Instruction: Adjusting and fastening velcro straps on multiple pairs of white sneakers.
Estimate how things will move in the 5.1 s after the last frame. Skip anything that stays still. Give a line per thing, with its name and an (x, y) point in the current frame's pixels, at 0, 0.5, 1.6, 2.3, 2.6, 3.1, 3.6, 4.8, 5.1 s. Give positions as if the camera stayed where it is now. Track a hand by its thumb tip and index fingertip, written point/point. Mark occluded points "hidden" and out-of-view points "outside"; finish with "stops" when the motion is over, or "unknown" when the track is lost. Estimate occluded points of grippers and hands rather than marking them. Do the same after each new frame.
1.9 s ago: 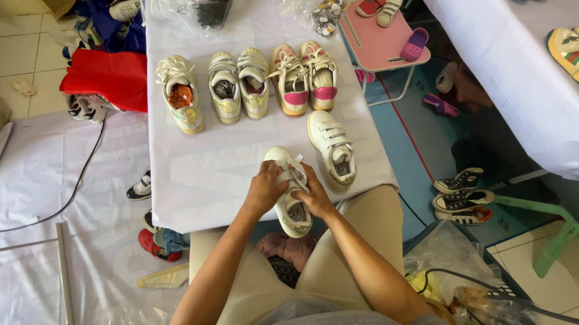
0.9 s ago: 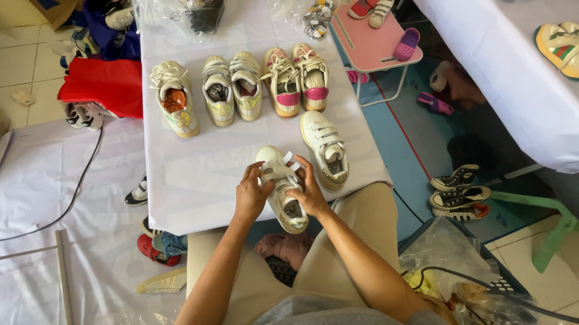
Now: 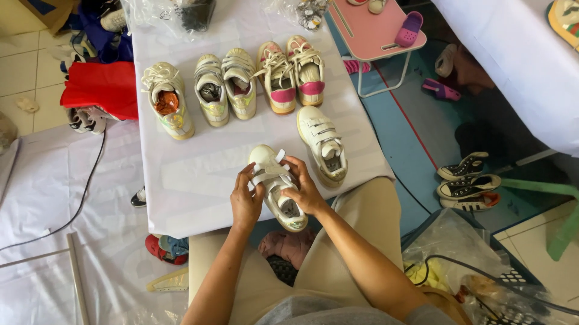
left hand: (258, 181)/(256, 181) (255, 181)/(255, 180) (259, 175)/(256, 173) (265, 185)/(258, 182) (267, 185)/(266, 169) (276, 164)/(272, 158) (280, 181)/(266, 165) (269, 173)/(264, 163) (266, 168)/(266, 161)
right hand: (281, 194)/(286, 157) (280, 195)/(285, 158) (283, 190)/(286, 159) (282, 193)/(282, 162) (285, 193)/(279, 166) (289, 188)/(283, 164) (282, 190)/(276, 168) stops

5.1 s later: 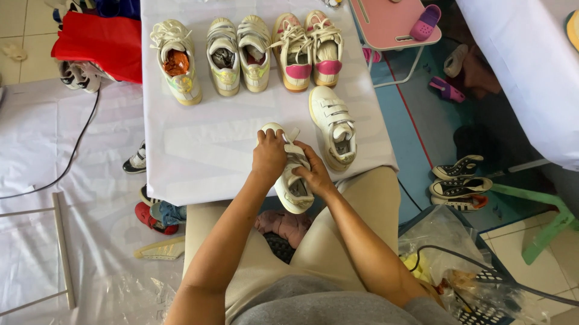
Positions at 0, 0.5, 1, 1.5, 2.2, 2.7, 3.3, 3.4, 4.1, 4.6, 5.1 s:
left hand: (278, 147)/(278, 140) (280, 151)/(274, 140) (274, 148)/(273, 141) (280, 153)/(276, 143) (276, 150)/(271, 143) (275, 150)/(268, 143) (277, 149)/(271, 146) (278, 147)/(272, 146) (262, 145)/(257, 142) (270, 161)/(264, 143) (271, 159)/(265, 142)

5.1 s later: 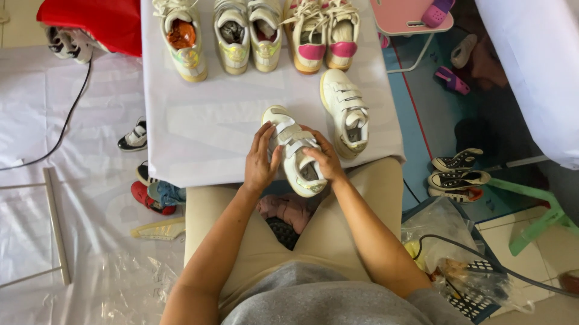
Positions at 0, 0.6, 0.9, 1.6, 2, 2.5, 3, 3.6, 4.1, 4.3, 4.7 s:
left hand: (281, 146)/(275, 127) (282, 147)/(277, 128) (281, 148)/(276, 129) (278, 148)/(274, 130) (279, 148)/(275, 129) (303, 167)/(288, 145) (298, 173)/(285, 142) (297, 173)/(283, 133) (296, 174)/(285, 144) (295, 174)/(284, 140) (295, 174)/(284, 137)
right hand: (303, 153)/(299, 132) (304, 151)/(301, 134) (303, 152)/(300, 135) (300, 153)/(298, 136) (301, 152)/(298, 136) (301, 150)/(299, 135) (300, 150)/(299, 136) (303, 144)/(299, 134) (290, 161)/(304, 130) (287, 167)/(301, 129) (296, 150)/(299, 130)

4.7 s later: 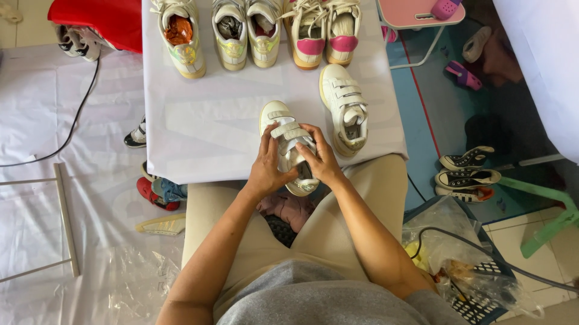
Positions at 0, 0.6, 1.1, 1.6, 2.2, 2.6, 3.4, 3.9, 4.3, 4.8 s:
left hand: (295, 171)/(283, 133) (296, 171)/(284, 136) (295, 170)/(283, 130) (300, 166)/(282, 129) (297, 171)/(284, 132) (296, 172)/(283, 134) (295, 175)/(284, 136) (284, 145)/(283, 128) (303, 148)/(302, 137) (308, 148)/(301, 138)
right hand: (295, 146)/(299, 125) (297, 168)/(300, 128) (295, 164)/(300, 127) (296, 157)/(312, 114) (287, 154)/(288, 129) (294, 136)/(296, 135) (321, 131)/(317, 130) (320, 131)/(315, 128) (298, 149)/(305, 129) (295, 164)/(303, 127)

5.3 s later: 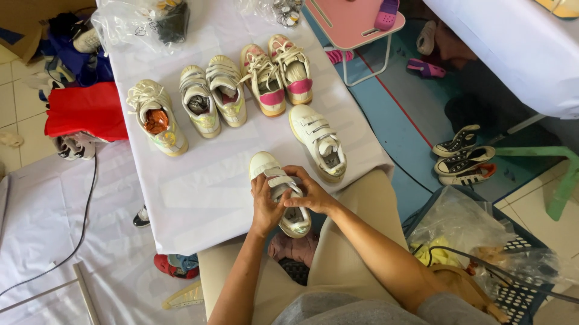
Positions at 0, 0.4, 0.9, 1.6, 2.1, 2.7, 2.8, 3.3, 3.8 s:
white velcro sneaker: (280, 193) (278, 194) (278, 196) (279, 193) (277, 195) (272, 192) stops
left hand: (292, 191)/(283, 181) (289, 188)/(284, 185) (287, 189)/(287, 187) (253, 179)/(261, 170) (251, 162)/(241, 157) (243, 151)/(249, 150) (228, 151)/(234, 152) (238, 155)/(245, 159) (252, 162)/(254, 158)
right hand: (284, 207)/(282, 170) (283, 206)/(281, 172) (286, 188)/(281, 173) (286, 185)/(280, 171) (280, 187)/(275, 171) (282, 180)/(275, 167) (283, 178)/(275, 166) (283, 181)/(259, 176) (294, 141)/(292, 161)

